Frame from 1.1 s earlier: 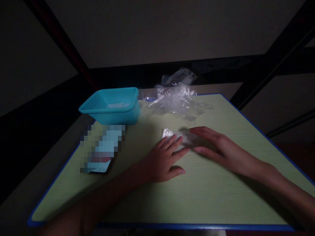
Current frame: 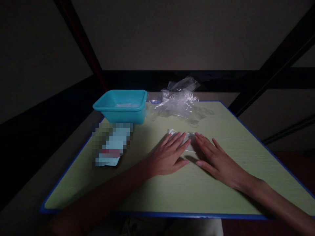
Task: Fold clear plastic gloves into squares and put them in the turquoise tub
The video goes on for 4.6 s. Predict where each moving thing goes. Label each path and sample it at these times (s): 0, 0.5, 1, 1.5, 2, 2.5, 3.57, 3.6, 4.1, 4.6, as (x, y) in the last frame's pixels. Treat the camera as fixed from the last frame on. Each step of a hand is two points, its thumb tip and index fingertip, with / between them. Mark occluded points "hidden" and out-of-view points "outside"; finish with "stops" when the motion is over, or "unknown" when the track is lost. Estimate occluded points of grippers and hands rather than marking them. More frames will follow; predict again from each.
left hand: (189, 162)/(190, 141) (179, 150)/(176, 135) (180, 150)/(176, 136) (180, 151)/(175, 135) (182, 151)/(176, 135) (181, 151)/(175, 135) (178, 151)/(173, 134) (178, 151)/(173, 135) (181, 156)/(180, 141) (181, 156)/(181, 139)
right hand: (194, 163)/(192, 136) (172, 152)/(173, 133) (170, 153)/(174, 135) (176, 153)/(180, 134) (183, 151)/(186, 134) (183, 151)/(188, 133) (202, 137)/(200, 125) (202, 137)/(200, 125) (201, 137)/(196, 130) (193, 147)/(192, 133)

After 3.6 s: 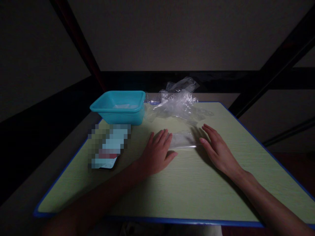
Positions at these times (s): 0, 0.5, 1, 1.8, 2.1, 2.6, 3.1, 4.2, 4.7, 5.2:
folded clear plastic glove: (182, 141) (182, 142) (182, 142) (179, 145) (184, 146) (189, 151) stops
left hand: (176, 153)/(172, 136) (178, 159)/(178, 143) (178, 159)/(179, 141) (160, 139)/(166, 126) (161, 142)/(168, 129) (171, 161)/(184, 147) (182, 166)/(179, 167) (182, 168)/(185, 171) (179, 169)/(186, 172) (178, 169)/(186, 172)
right hand: (200, 139)/(199, 127) (199, 140)/(195, 131) (191, 149)/(191, 134) (194, 147)/(194, 133) (199, 143)/(196, 133) (205, 143)/(198, 134) (203, 144)/(196, 141) (197, 179)/(184, 165) (213, 190)/(200, 169) (194, 162)/(182, 153)

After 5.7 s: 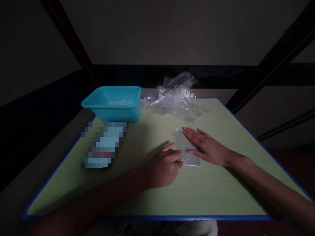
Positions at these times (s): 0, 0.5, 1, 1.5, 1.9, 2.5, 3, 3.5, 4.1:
left hand: (177, 167)/(182, 169) (175, 166)/(183, 168) (177, 161)/(186, 161) (178, 161)/(183, 162) (179, 164)/(183, 162) (179, 165)/(183, 162) (180, 162)/(186, 153) (179, 158)/(185, 155) (180, 160)/(184, 157)
right hand: (187, 152)/(181, 132) (189, 151)/(182, 129) (196, 164)/(189, 153) (198, 166)/(193, 165) (201, 162)/(194, 163) (198, 159)/(191, 156) (197, 162)/(188, 156) (198, 162)/(188, 156) (197, 159)/(186, 153)

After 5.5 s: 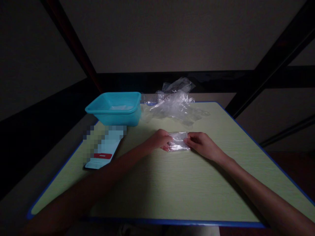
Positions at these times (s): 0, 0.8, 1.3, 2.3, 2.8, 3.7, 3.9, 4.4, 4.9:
left hand: (173, 141)/(173, 143) (173, 146)/(167, 128) (171, 147)/(166, 129) (187, 164)/(183, 142) (188, 163)/(184, 141) (188, 165)/(180, 139) (188, 166)/(179, 141) unknown
right hand: (183, 141)/(190, 146) (185, 141)/(186, 142) (185, 142)/(186, 140) (187, 140)/(187, 142) (176, 158)/(175, 135) (177, 158)/(177, 138) (179, 157)/(176, 142) (184, 154)/(177, 151) (183, 149)/(180, 149)

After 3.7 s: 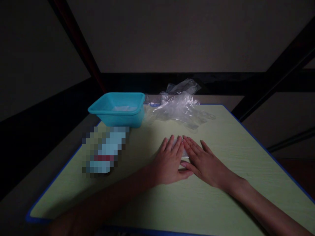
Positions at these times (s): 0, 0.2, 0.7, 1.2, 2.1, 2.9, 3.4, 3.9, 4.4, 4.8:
right hand: (181, 163)/(181, 142) (183, 163)/(180, 146) (189, 161)/(181, 157) (187, 155)/(184, 154) (190, 155)/(186, 155) (193, 141)/(193, 142) (193, 143)/(193, 134) (189, 149)/(188, 144) (190, 150)/(186, 135) (190, 149)/(187, 132)

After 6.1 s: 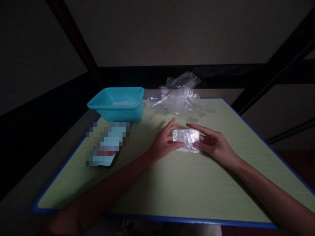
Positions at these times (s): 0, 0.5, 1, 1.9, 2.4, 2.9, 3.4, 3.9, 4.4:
folded clear plastic glove: (186, 140) (186, 138) (185, 138) (187, 138) (186, 141) (157, 138) (136, 120) (138, 108) (148, 101)
left hand: (184, 145)/(175, 119) (185, 142)/(182, 133) (183, 142)/(183, 138) (183, 142)/(179, 140) (185, 146)/(183, 143) (154, 139)/(154, 141) (136, 121)/(136, 123) (138, 110)/(139, 111) (123, 102)/(122, 111)
right hand: (191, 145)/(186, 126) (192, 141)/(189, 121) (193, 139)/(193, 121) (199, 130)/(197, 125) (191, 136)/(195, 139) (160, 128)/(165, 135) (140, 120)/(145, 123) (134, 106)/(140, 113) (147, 99)/(154, 104)

